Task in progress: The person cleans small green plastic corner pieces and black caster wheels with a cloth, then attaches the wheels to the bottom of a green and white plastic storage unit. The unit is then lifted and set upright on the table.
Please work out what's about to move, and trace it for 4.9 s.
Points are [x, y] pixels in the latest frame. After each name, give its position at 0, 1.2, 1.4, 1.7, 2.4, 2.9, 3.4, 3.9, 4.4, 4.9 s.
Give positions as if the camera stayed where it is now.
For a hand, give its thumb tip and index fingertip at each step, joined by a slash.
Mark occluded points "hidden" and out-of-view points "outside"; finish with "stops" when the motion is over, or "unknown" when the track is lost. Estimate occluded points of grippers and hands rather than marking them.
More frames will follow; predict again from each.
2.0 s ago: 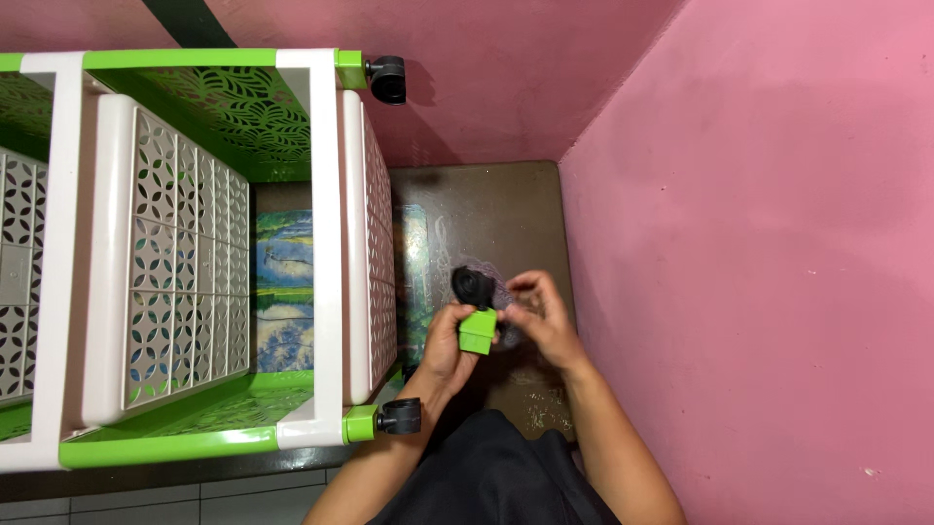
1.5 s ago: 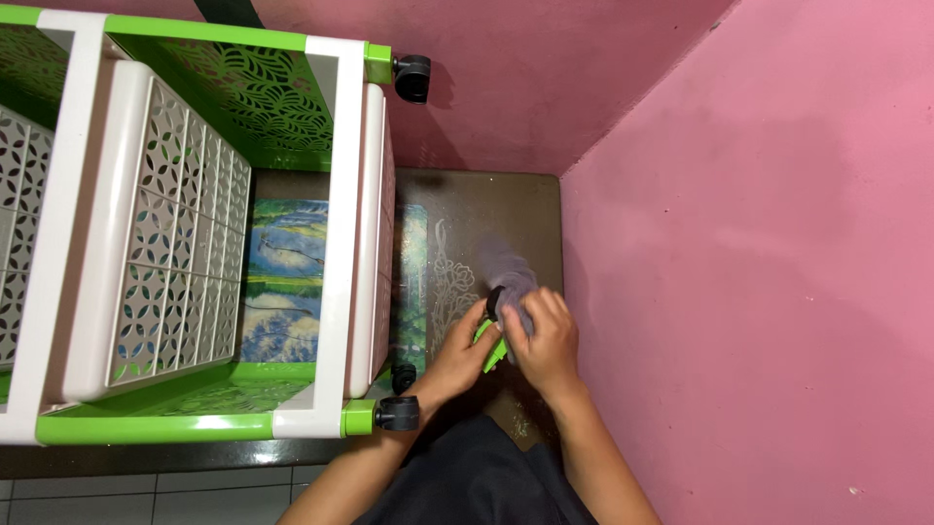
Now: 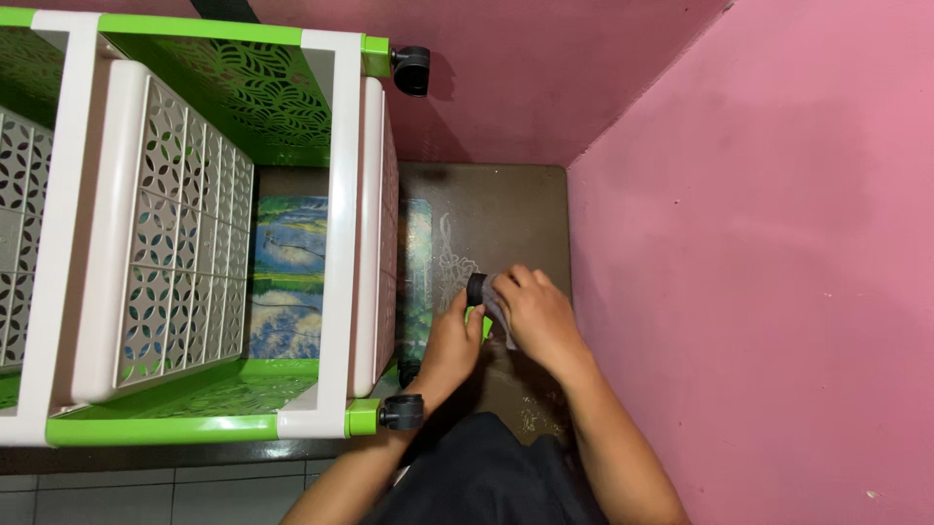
black caster wheel with green corner piece: [479, 303] [478, 308] [479, 313] [484, 308] [451, 309] [448, 307] [457, 322] [465, 321] [466, 298] [546, 280]
small purple-gray cloth: [498, 308] [583, 302] [580, 301] [567, 319] [551, 310] [541, 307] [518, 309] [584, 292] [538, 316] [538, 316]
left hand: [477, 305]/[473, 287] [477, 294]/[490, 271] [476, 292]/[488, 266] [503, 308]/[487, 265] [440, 286]/[467, 317] [435, 282]/[462, 316] [449, 282]/[480, 299] [449, 293]/[490, 293] [443, 283]/[470, 281] [400, 269]/[450, 249]
right hand: [497, 300]/[495, 287] [531, 296]/[528, 278] [535, 303]/[530, 288] [511, 303]/[513, 285] [513, 308]/[500, 296] [505, 318]/[491, 304] [493, 317]/[482, 299] [528, 294]/[543, 281] [480, 312]/[478, 286] [529, 300]/[534, 266]

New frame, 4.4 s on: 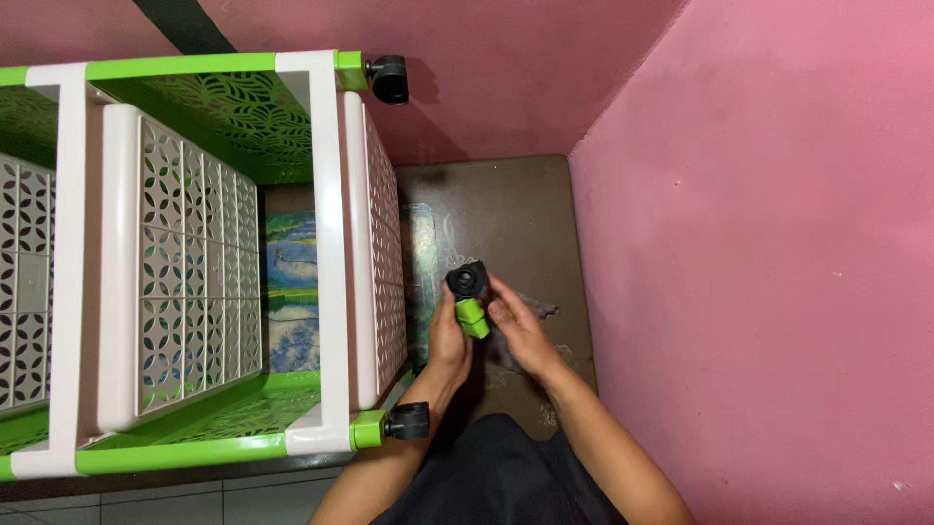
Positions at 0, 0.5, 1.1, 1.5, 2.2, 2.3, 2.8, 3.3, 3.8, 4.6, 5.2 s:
black caster wheel with green corner piece: [468, 296] [543, 272] [503, 280] [512, 292] [511, 309] [516, 305] [506, 300] [519, 308] [530, 303] [514, 290] [538, 283]
left hand: [444, 284]/[472, 279] [399, 275]/[449, 249] [469, 277]/[478, 254] [486, 303]/[478, 262] [484, 306]/[486, 271] [487, 306]/[488, 272] [495, 306]/[491, 278] [510, 315]/[498, 298] [505, 314]/[499, 295] [480, 288]/[482, 275] [419, 271]/[459, 255]
right hand: [484, 309]/[479, 283] [528, 294]/[530, 259] [507, 293]/[504, 253] [508, 302]/[507, 263] [503, 323]/[517, 293] [503, 316]/[518, 286] [508, 315]/[511, 293] [524, 324]/[510, 301] [530, 317]/[523, 290] [507, 306]/[517, 259] [508, 290]/[502, 276]

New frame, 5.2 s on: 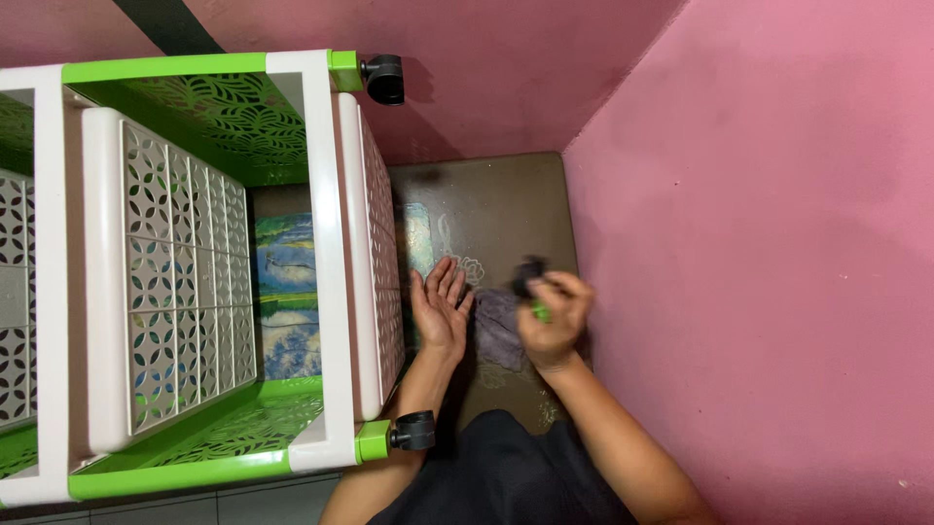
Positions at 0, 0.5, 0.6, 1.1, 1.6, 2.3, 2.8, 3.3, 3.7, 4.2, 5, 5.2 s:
black caster wheel with green corner piece: [534, 289] [479, 298] [467, 301] [476, 326] [493, 327] [485, 312] [484, 318] [496, 303] [497, 308] [483, 305] [489, 295] [493, 309]
small purple-gray cloth: [498, 327] [498, 327] [498, 327] [492, 314] [539, 265] [507, 328] [521, 351] [512, 341] [512, 343] [498, 344] [501, 337] [508, 338]
left hand: [413, 274]/[453, 258] [470, 288]/[477, 279] [462, 289]/[469, 282] [475, 300]/[477, 285] [481, 315]/[494, 296] [486, 315]/[482, 289] [479, 303]/[486, 289] [486, 323]/[490, 307] [500, 323]/[494, 312] [484, 308]/[480, 289] [491, 298]/[484, 283] [485, 302]/[490, 286]
right hand: [504, 295]/[499, 281] [490, 294]/[489, 287] [499, 297]/[498, 289] [498, 303]/[509, 290] [541, 256]/[553, 238] [506, 326]/[499, 308] [501, 322]/[494, 304] [505, 321]/[500, 299] [517, 306]/[506, 291] [497, 321]/[496, 297] [503, 308]/[498, 290] [509, 301]/[501, 289]

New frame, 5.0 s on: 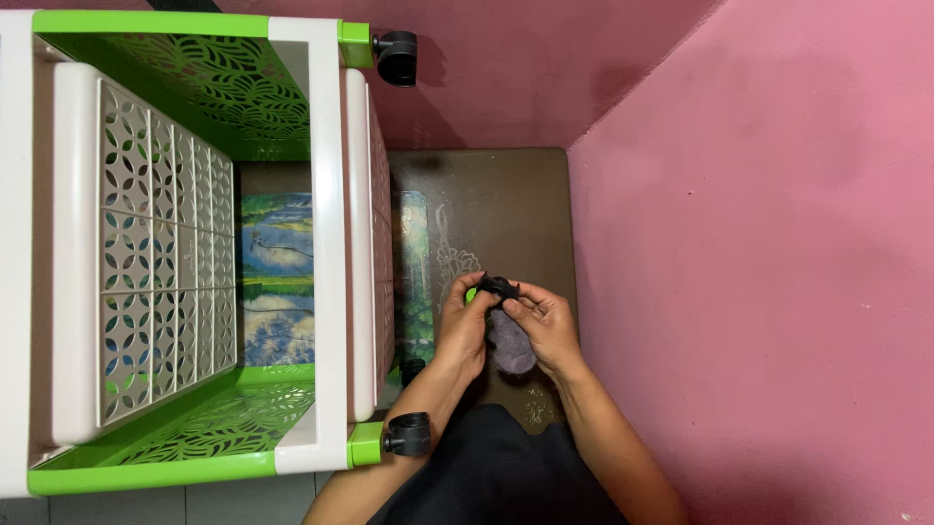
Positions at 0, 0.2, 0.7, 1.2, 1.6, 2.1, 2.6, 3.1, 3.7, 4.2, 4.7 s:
black caster wheel with green corner piece: [492, 290] [495, 304] [504, 316] [489, 309] [485, 312] [487, 331] [486, 326] [480, 328] [496, 334] [492, 327] [497, 319]
small purple-gray cloth: [511, 340] [517, 342] [531, 345] [525, 299] [526, 321] [520, 327] [522, 321] [516, 328] [539, 315] [541, 306] [527, 346]
left hand: [495, 294]/[488, 277] [488, 297]/[494, 281] [498, 314]/[502, 287] [487, 298]/[487, 283] [479, 298]/[480, 280] [488, 311]/[494, 293] [477, 308]/[489, 287] [468, 306]/[483, 288] [500, 359]/[485, 298] [498, 343]/[482, 295] [499, 338]/[490, 297]
right hand: [506, 305]/[502, 285] [513, 298]/[505, 284] [523, 299]/[511, 286] [509, 302]/[507, 289] [530, 291]/[526, 284] [518, 294]/[525, 290] [533, 303]/[537, 305] [506, 320]/[509, 315] [536, 322]/[539, 314] [527, 321]/[528, 311] [520, 328]/[523, 317]

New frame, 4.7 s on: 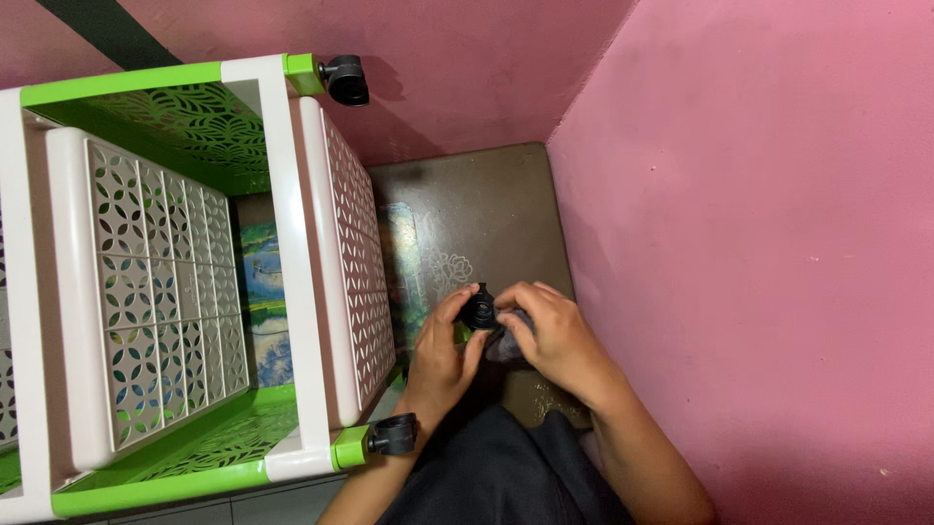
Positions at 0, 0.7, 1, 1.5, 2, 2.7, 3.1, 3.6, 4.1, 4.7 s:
black caster wheel with green corner piece: [477, 312] [479, 303] [484, 304] [473, 314] [473, 320] [473, 318] [477, 330] [495, 332] [477, 313] [462, 307]
small purple-gray cloth: [506, 334] [502, 300] [518, 303] [501, 307] [499, 312] [497, 319] [499, 276] [521, 314] [508, 306] [492, 334]
left hand: [484, 330]/[465, 291] [466, 297]/[457, 269] [468, 293]/[482, 282] [440, 295]/[465, 275] [446, 298]/[463, 277] [446, 301]/[461, 277] [459, 290]/[478, 277] [488, 294]/[495, 297] [452, 296]/[465, 282] [456, 312]/[457, 289]
right hand: [498, 317]/[499, 306] [498, 295]/[504, 268] [490, 293]/[487, 278] [482, 300]/[485, 290] [488, 307]/[479, 298] [489, 305]/[496, 299] [495, 277]/[499, 263] [519, 282]/[527, 286] [499, 305]/[505, 285] [479, 301]/[483, 292]

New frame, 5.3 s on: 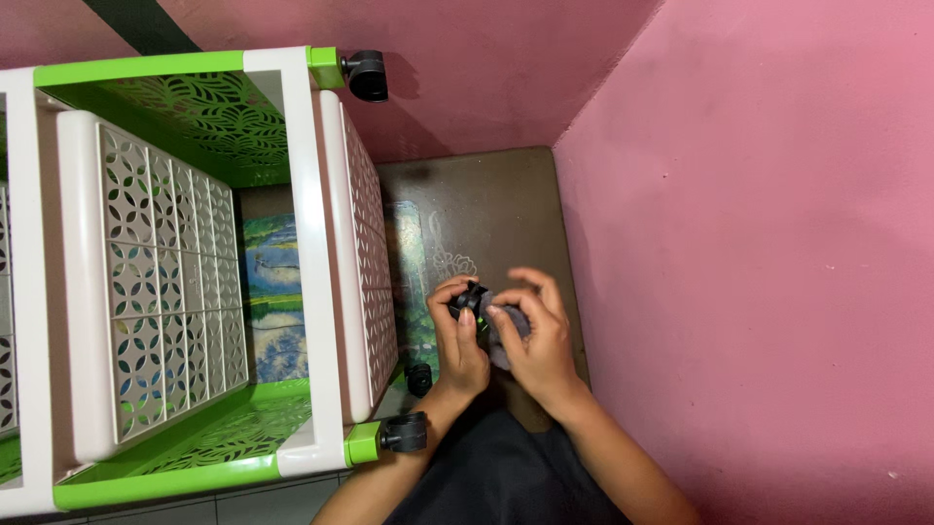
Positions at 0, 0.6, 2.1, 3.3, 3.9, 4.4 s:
black caster wheel with green corner piece: [473, 309] [470, 307] [467, 293] [478, 320] [477, 336] [476, 338]
small purple-gray cloth: [505, 330] [520, 297] [496, 306] [505, 311] [513, 325] [508, 309]
left hand: [464, 310]/[466, 287] [450, 303]/[456, 282] [475, 306]/[470, 285] [464, 311]/[472, 299] [451, 303]/[474, 301] [439, 300]/[477, 303]
right hand: [500, 308]/[505, 302] [501, 290]/[503, 281] [496, 288]/[497, 283] [490, 314]/[489, 296] [506, 294]/[497, 288] [477, 315]/[485, 305]

